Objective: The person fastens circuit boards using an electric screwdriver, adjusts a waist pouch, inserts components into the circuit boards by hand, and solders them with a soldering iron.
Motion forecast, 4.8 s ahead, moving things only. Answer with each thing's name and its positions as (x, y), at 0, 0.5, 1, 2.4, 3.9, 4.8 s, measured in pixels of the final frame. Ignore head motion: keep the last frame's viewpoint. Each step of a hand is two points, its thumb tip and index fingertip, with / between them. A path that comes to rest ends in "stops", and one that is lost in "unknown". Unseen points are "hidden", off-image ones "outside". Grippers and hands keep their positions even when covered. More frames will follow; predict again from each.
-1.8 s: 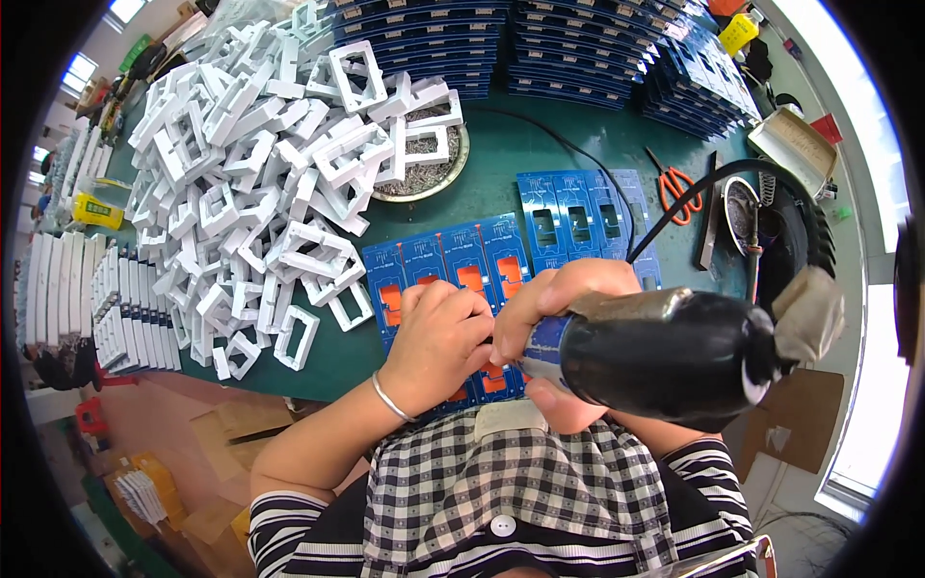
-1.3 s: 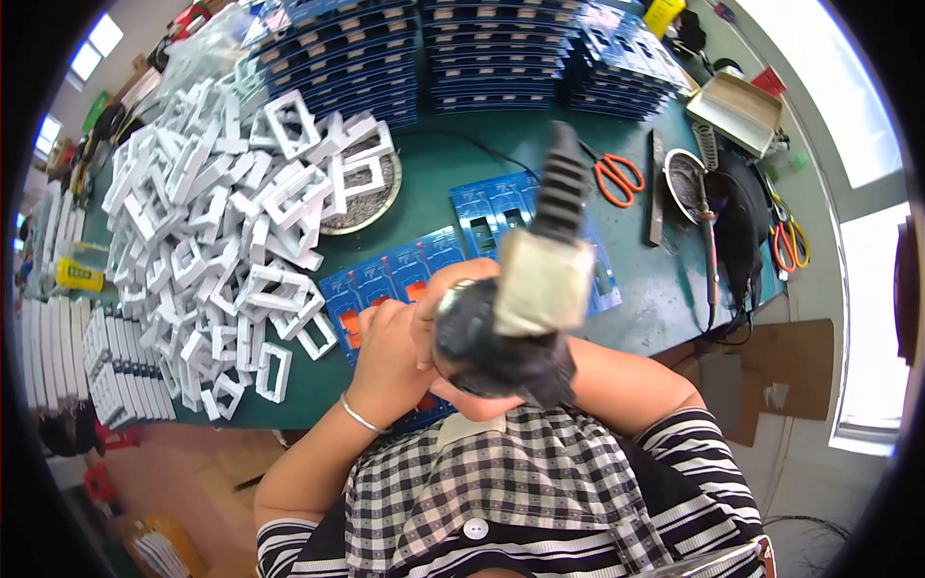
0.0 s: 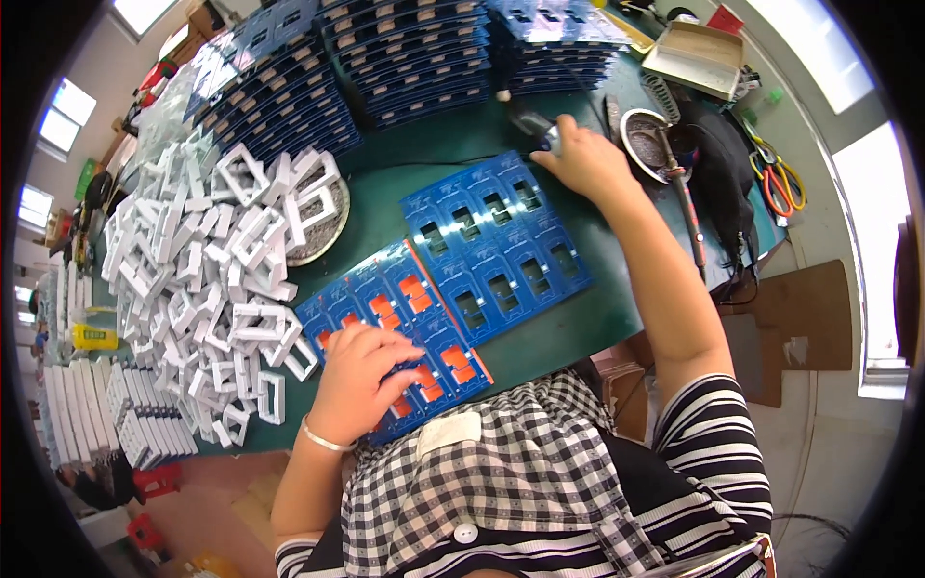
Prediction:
black waist pouch: (721, 171) (721, 171) hidden (726, 166) (622, 483) (605, 435)
left hand: (413, 379)/(415, 358) (604, 539)/(621, 490) (721, 279)/(697, 261) (340, 421)/(344, 405) (603, 480)/(626, 480) (622, 436)/(626, 429)
right hand: (535, 157)/(566, 133) (519, 252)/(512, 206) (409, 386)/(383, 394) (716, 169)/(740, 158) (622, 505)/(623, 496) (574, 483)/(580, 495)

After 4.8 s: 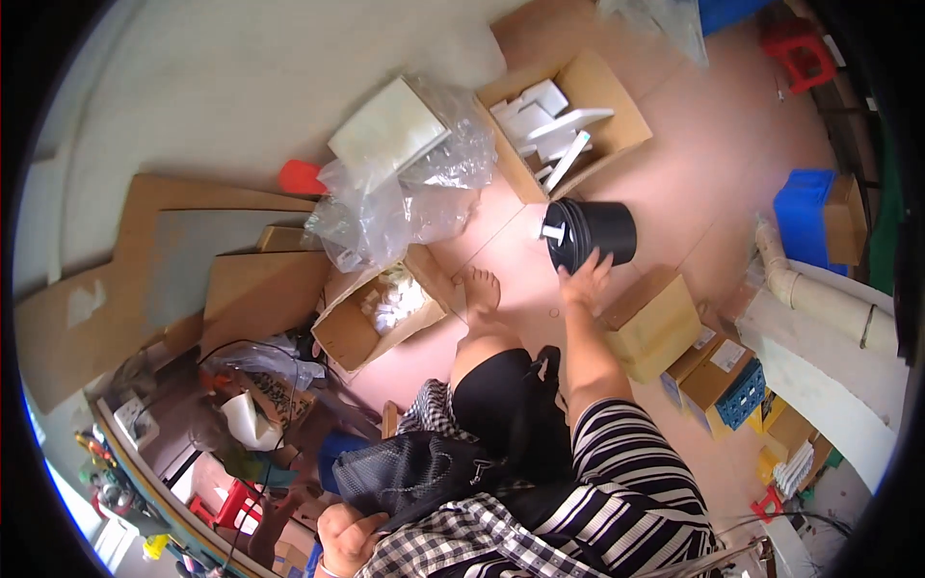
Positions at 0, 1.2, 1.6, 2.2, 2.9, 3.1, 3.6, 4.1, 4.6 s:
black waist pouch: (412, 474) (416, 449) (427, 459) (448, 375) (507, 363) (515, 360) (523, 344) (530, 354) (547, 362)
black bucket: (591, 236) (612, 247) (611, 255) (550, 255) stops
left hand: (385, 530)/(376, 516) (449, 369)/(450, 363) (410, 382)/(409, 383) (453, 409)/(443, 400) (558, 377)/(561, 365) (565, 381)/(565, 369) (571, 364)/(569, 353) (576, 370)/(573, 360) (575, 385)/(571, 377)
right hand: (562, 269)/(582, 250) (600, 256)/(599, 253) (590, 240)/(590, 236) (551, 251)/(544, 257) (645, 310)/(643, 286) (567, 350)/(561, 338) (606, 311)/(604, 310) (638, 320)/(631, 269) (598, 264)/(592, 252)

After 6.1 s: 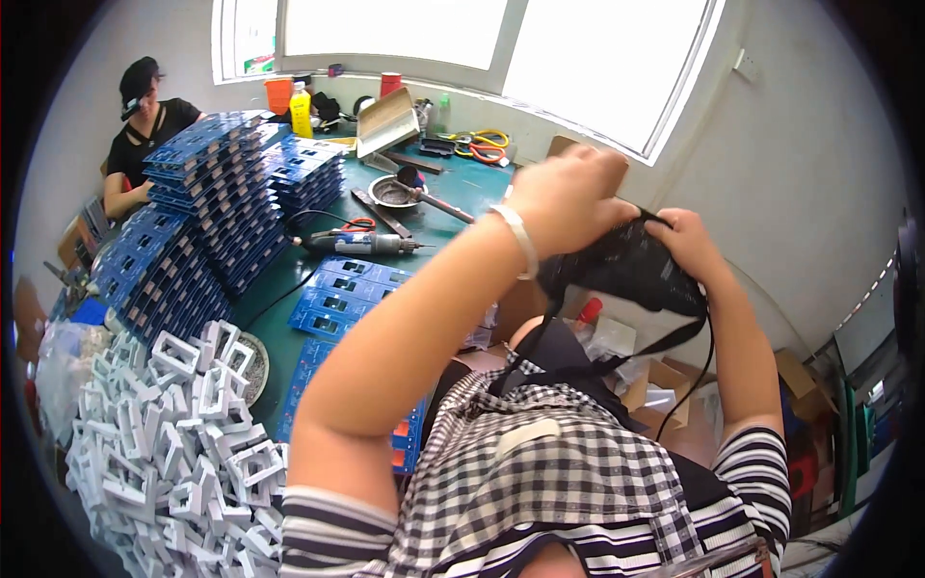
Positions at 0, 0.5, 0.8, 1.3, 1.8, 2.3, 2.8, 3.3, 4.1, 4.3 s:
black waist pouch: (624, 267) (604, 159) (518, 158) (445, 176) (445, 174) (435, 185) (448, 171) stops
soldering iron: (438, 204) (438, 204) (438, 204) (438, 204) (438, 204) (438, 204) (438, 204) (438, 204) (444, 248) (425, 261)
left hand: (627, 212)/(613, 163) (420, 237)/(417, 215) (381, 305)/(383, 289) (386, 370)/(387, 359) (377, 401)/(378, 385) (381, 407)/(379, 392) (425, 283)/(408, 247) (364, 309)/(362, 293) (311, 359)/(307, 358) (319, 356)/(316, 354)
right hand: (646, 224)/(654, 228) (619, 133)/(625, 139) (533, 144)/(539, 147) (455, 169)/(462, 168) (464, 168)/(469, 162) (411, 177)/(405, 168) (467, 139)/(464, 128) (439, 196)/(427, 202) (456, 239)/(453, 233) (437, 251)/(419, 255)

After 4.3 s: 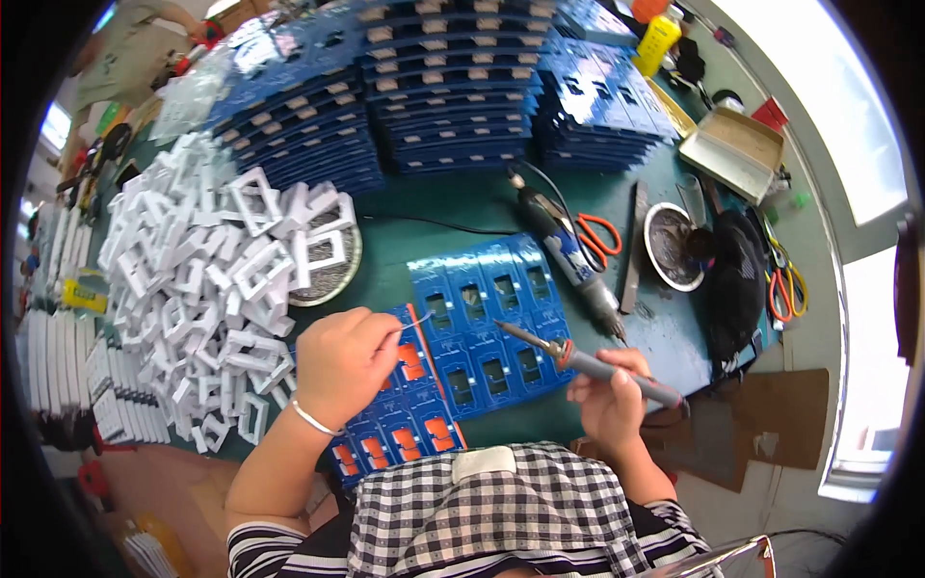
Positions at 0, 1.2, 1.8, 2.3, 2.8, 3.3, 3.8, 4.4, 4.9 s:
soldering iron: (596, 367) (586, 366) (569, 359) (573, 358) (597, 354) (689, 311) (682, 284) (687, 302) (687, 302)
blue circuit board panel with empty cutouts: (488, 324) (488, 324) (488, 324) (488, 324) (488, 324) (488, 324) (488, 324) (488, 324) (491, 288)
thin solder wire: (409, 325) (458, 326) (443, 305) (456, 300) (482, 294) (436, 310) (456, 342) hidden hidden
left hand: (391, 335)/(390, 333) (430, 341)/(432, 328) (422, 317)/(422, 307) (434, 309)/(437, 300) (465, 299)/(469, 292) (429, 349)/(442, 324) (453, 408)/(451, 368) (471, 413)/(472, 376) (447, 380)/(459, 344)
right hand: (616, 376)/(602, 350) (575, 377)/(586, 350) (553, 366)/(567, 344) (557, 370)/(570, 347) (580, 363)/(591, 343) (698, 324)/(700, 315) (702, 314)/(689, 296) (598, 311)/(614, 282) (573, 281)/(585, 224)

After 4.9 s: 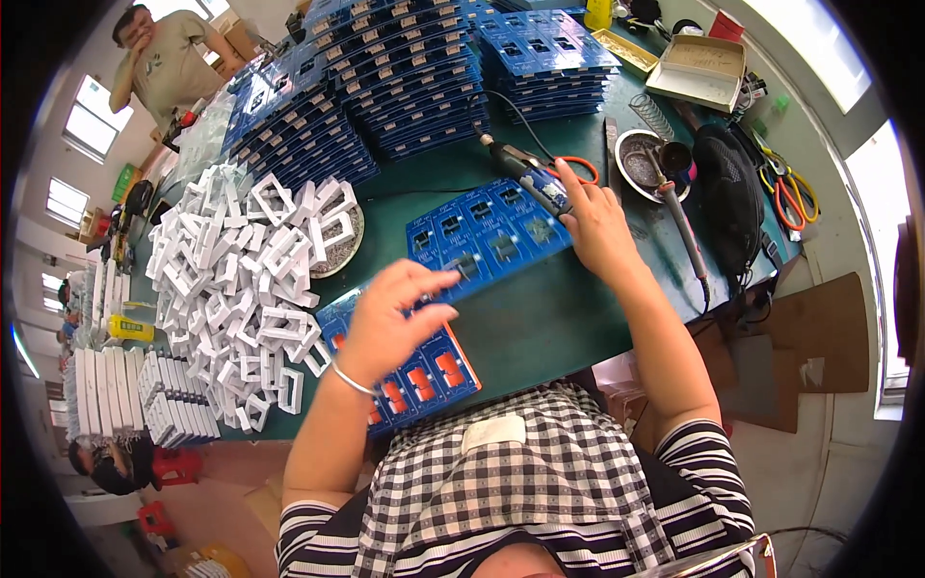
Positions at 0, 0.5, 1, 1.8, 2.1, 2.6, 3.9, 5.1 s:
blue circuit board panel with empty cutouts: (487, 238) (468, 192) (458, 201) (473, 199) (476, 213) (488, 234) (489, 230) (491, 253)
small metal pins: (464, 247) (464, 247) (464, 247) (464, 247) hidden hidden (552, 300) (584, 300)
left hand: (448, 315)/(452, 279) (401, 233)/(415, 211) (419, 230)/(430, 212) (435, 247)/(441, 225) (443, 264)/(449, 240) (476, 305)/(472, 271) (482, 308)/(477, 276) (500, 352)/(503, 316)
right hand: (565, 221)/(560, 164) (490, 236)/(493, 221) (490, 240)/(493, 230) (542, 273)/(539, 266) (493, 303)/(485, 252) (526, 335)/(513, 279) (555, 281)/(555, 268) (602, 331)/(599, 289)

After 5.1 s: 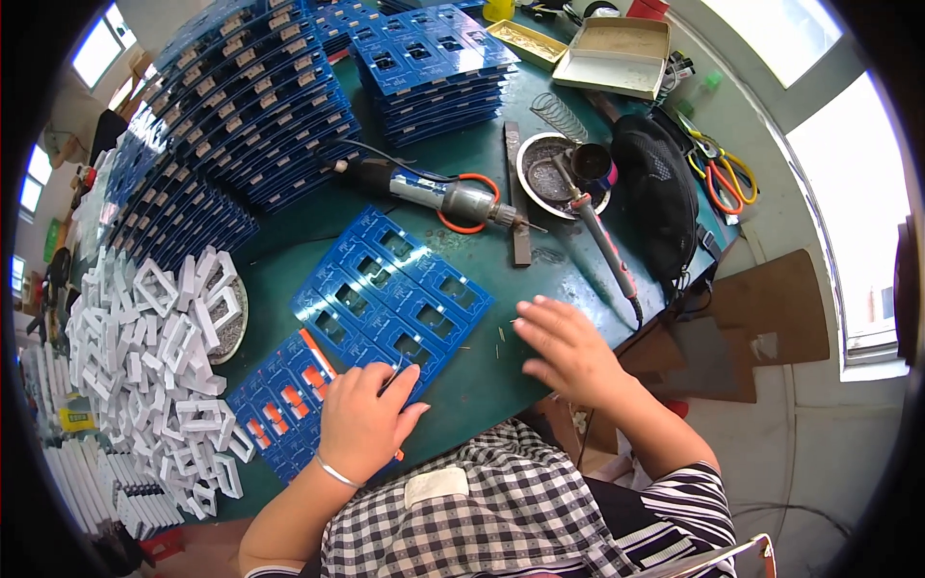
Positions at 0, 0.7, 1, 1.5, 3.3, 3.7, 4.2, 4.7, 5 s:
small metal pins: (500, 340) (497, 352) (469, 346) (393, 372) hidden hidden hidden hidden hidden
left hand: (418, 411)/(412, 375) (386, 391)/(379, 368) (393, 394)/(387, 373) (394, 392)/(385, 380) (354, 354)/(344, 344) (356, 354)/(348, 347) (359, 360)/(357, 347) (352, 356)/(348, 358) (363, 348)/(361, 342)
right hand: (526, 369)/(516, 327) (511, 342)/(515, 334) (478, 349)/(478, 342) (406, 379)/(390, 367) (375, 296)/(374, 290) (372, 305)/(366, 300) (388, 333)/(384, 333) (380, 351)/(385, 349) (389, 330)/(388, 332)

